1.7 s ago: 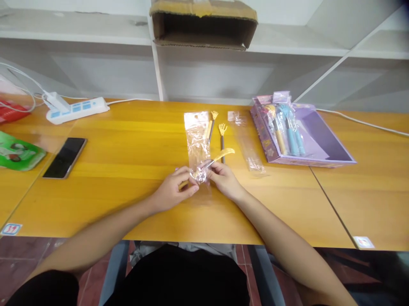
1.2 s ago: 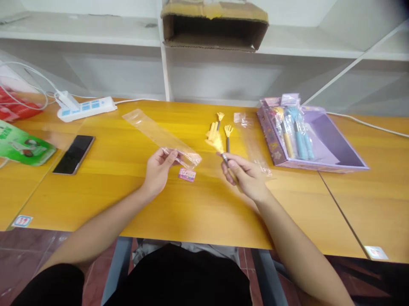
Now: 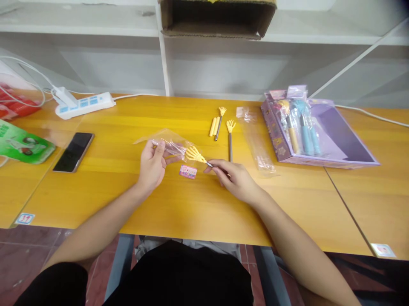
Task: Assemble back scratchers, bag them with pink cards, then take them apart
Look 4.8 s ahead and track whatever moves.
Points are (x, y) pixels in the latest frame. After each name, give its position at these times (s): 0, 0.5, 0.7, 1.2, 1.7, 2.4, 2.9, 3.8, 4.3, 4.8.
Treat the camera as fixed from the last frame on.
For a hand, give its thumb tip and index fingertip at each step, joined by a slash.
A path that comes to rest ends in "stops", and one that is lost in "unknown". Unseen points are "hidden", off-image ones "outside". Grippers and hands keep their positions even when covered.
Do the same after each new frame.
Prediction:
clear plastic bag: (164, 143) (168, 142) (175, 145) (169, 144) (169, 144) (178, 151) (155, 136) (172, 148) (173, 146) (178, 143)
assembled yellow-handled back scratcher: (214, 167) (214, 168) (213, 170) (213, 169) (213, 168) (211, 171) (189, 153) (176, 153) (178, 151) (184, 151)
left hand: (166, 138)/(164, 146) (168, 140)/(167, 148) (177, 146)/(174, 152) (172, 144)/(167, 147) (172, 143)/(168, 147) (191, 161)/(180, 154) (166, 139)/(158, 141) (199, 172)/(196, 165) (200, 173)/(196, 168) (205, 188)/(203, 177)
right hand: (214, 170)/(205, 165) (214, 170)/(207, 165) (212, 171)/(205, 166) (212, 171)/(210, 170) (212, 170)/(211, 169) (209, 173)/(209, 173) (215, 171)/(212, 168) (205, 180)/(203, 170) (209, 185)/(206, 183) (204, 186)/(205, 182)

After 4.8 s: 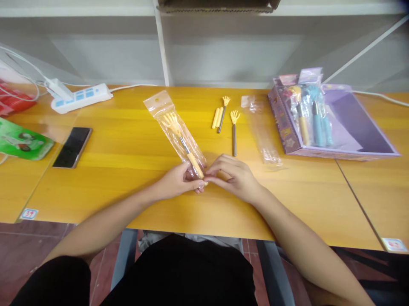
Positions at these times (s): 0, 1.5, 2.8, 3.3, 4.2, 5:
clear plastic bag: (178, 136) (180, 153) (200, 222) (198, 224) (200, 225) (202, 225)
assembled yellow-handled back scratcher: (184, 144) (186, 160) (200, 230) stops
pink label card: hidden hidden (205, 158) (207, 186) (209, 170) (207, 171)
left hand: (207, 183)/(205, 172) (187, 156)/(192, 153) (205, 182)/(206, 176) (202, 169)/(199, 173) (205, 185)/(203, 168) (205, 185)/(205, 167)
right hand: (206, 181)/(206, 177) (205, 188)/(210, 194) (208, 160)/(212, 161) (212, 187)/(214, 188) (214, 173)/(214, 177) (212, 175)/(206, 172)

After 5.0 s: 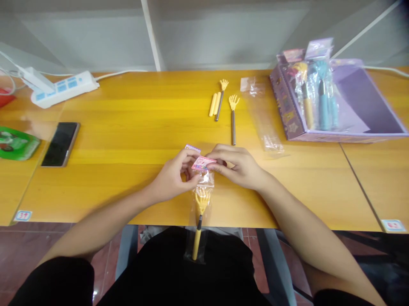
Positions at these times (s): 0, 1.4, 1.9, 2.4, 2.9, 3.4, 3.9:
clear plastic bag: (200, 218) (201, 217) (202, 217) (202, 218) (202, 218) (203, 220) (204, 199)
assembled yellow-handled back scratcher: (199, 223) (201, 221) (201, 222) (202, 224) (202, 222) (202, 224) (204, 200)
pink label card: (203, 163) (204, 167) (205, 168) (206, 177) (207, 178) (207, 176) (196, 150)
left hand: (202, 178)/(202, 159) (201, 178)/(203, 153) (198, 176)/(207, 162) (200, 179)/(207, 174) (201, 179)/(205, 171) (203, 181)/(203, 166) (198, 167)/(192, 148)
right hand: (209, 167)/(202, 164) (214, 163)/(208, 162) (212, 158)/(216, 164) (211, 159)/(215, 165) (211, 165)/(215, 171) (204, 184)/(212, 185) (211, 197)/(204, 183)

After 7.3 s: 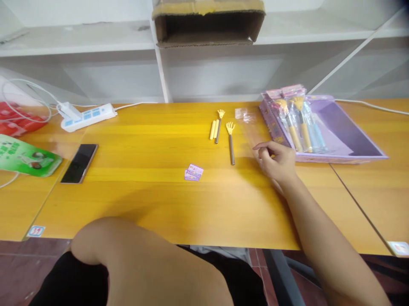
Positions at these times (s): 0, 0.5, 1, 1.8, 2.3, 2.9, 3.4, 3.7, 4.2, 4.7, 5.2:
metal scratcher rod with yellow claw: (231, 144) (231, 144) (231, 144) (240, 145) (244, 138) (244, 162) (246, 169) (247, 169) (252, 170) stops
yellow handle sleeve: (212, 130) (212, 130) (212, 130) (192, 128) (190, 156) (191, 164) (193, 167) (195, 169) (198, 174) (198, 177) (201, 179)
right hand: (262, 150)/(254, 151) (261, 150)/(252, 150) (234, 158)/(228, 152) (240, 155)/(246, 155) (241, 140)/(244, 154) (234, 153)/(227, 160) (237, 160)/(231, 168) (236, 163)/(230, 169) (240, 164)/(236, 172) stops

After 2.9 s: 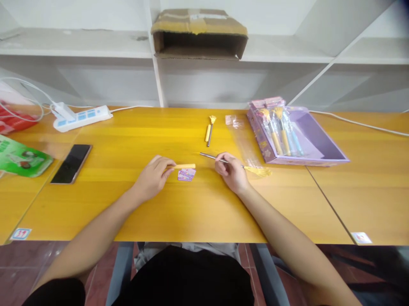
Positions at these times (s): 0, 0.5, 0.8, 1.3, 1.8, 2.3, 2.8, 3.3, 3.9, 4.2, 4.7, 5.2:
metal scratcher rod with yellow claw: (231, 163) (233, 168) (234, 169) (238, 169) (239, 170) (239, 170) (240, 172) (240, 172) (239, 173) (239, 174) (239, 175) (237, 179)
yellow handle sleeve: (184, 166) (187, 169) (188, 170) (191, 175) (191, 178) (193, 179) (192, 180) (192, 180) (192, 181) (192, 182) (193, 183) (194, 187)
left hand: (172, 169)/(175, 168) (174, 173)/(182, 168) (176, 174)/(183, 169) (179, 176)/(184, 174) (180, 178)/(185, 176) (184, 181)/(188, 179) (183, 182)/(186, 180) (183, 183)/(185, 180) (183, 183)/(186, 181) (184, 184)/(187, 181) (184, 185)/(188, 183) (189, 190)/(192, 187)
right hand: (223, 155)/(218, 162) (226, 161)/(220, 169) (225, 165)/(220, 170) (228, 165)/(225, 173) (228, 166)/(225, 174) (228, 165)/(226, 173) (228, 167)/(225, 175) (226, 167)/(225, 175) (224, 168)/(225, 176) (223, 168)/(224, 177) (221, 172)/(221, 179) (212, 177)/(208, 179)

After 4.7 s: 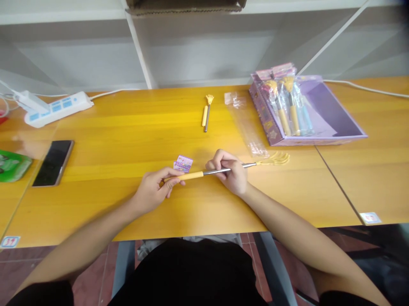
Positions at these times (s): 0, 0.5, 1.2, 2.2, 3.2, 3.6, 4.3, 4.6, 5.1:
metal scratcher rod with yellow claw: (242, 167) (239, 170) (225, 154) (215, 159) (213, 164) (211, 162) (202, 171) (203, 182) (213, 185)
yellow handle sleeve: (189, 176) (191, 180) (182, 170) (175, 173) (175, 174) (175, 172) (157, 182) (150, 186) (110, 198)
left hand: (179, 179)/(183, 176) (184, 184)/(188, 181) (177, 175)/(185, 169) (174, 174)/(174, 172) (175, 176)/(173, 173) (175, 174)/(176, 169) (182, 180)/(180, 170) (189, 188)/(186, 181) (142, 195)/(136, 199)
right hand: (220, 161)/(220, 169) (210, 168)/(205, 171) (244, 144)/(217, 147) (227, 151)/(212, 160) (224, 158)/(209, 166) (222, 155)/(206, 162) (209, 170)/(207, 173) (210, 185)/(210, 188) (278, 179)/(270, 180)

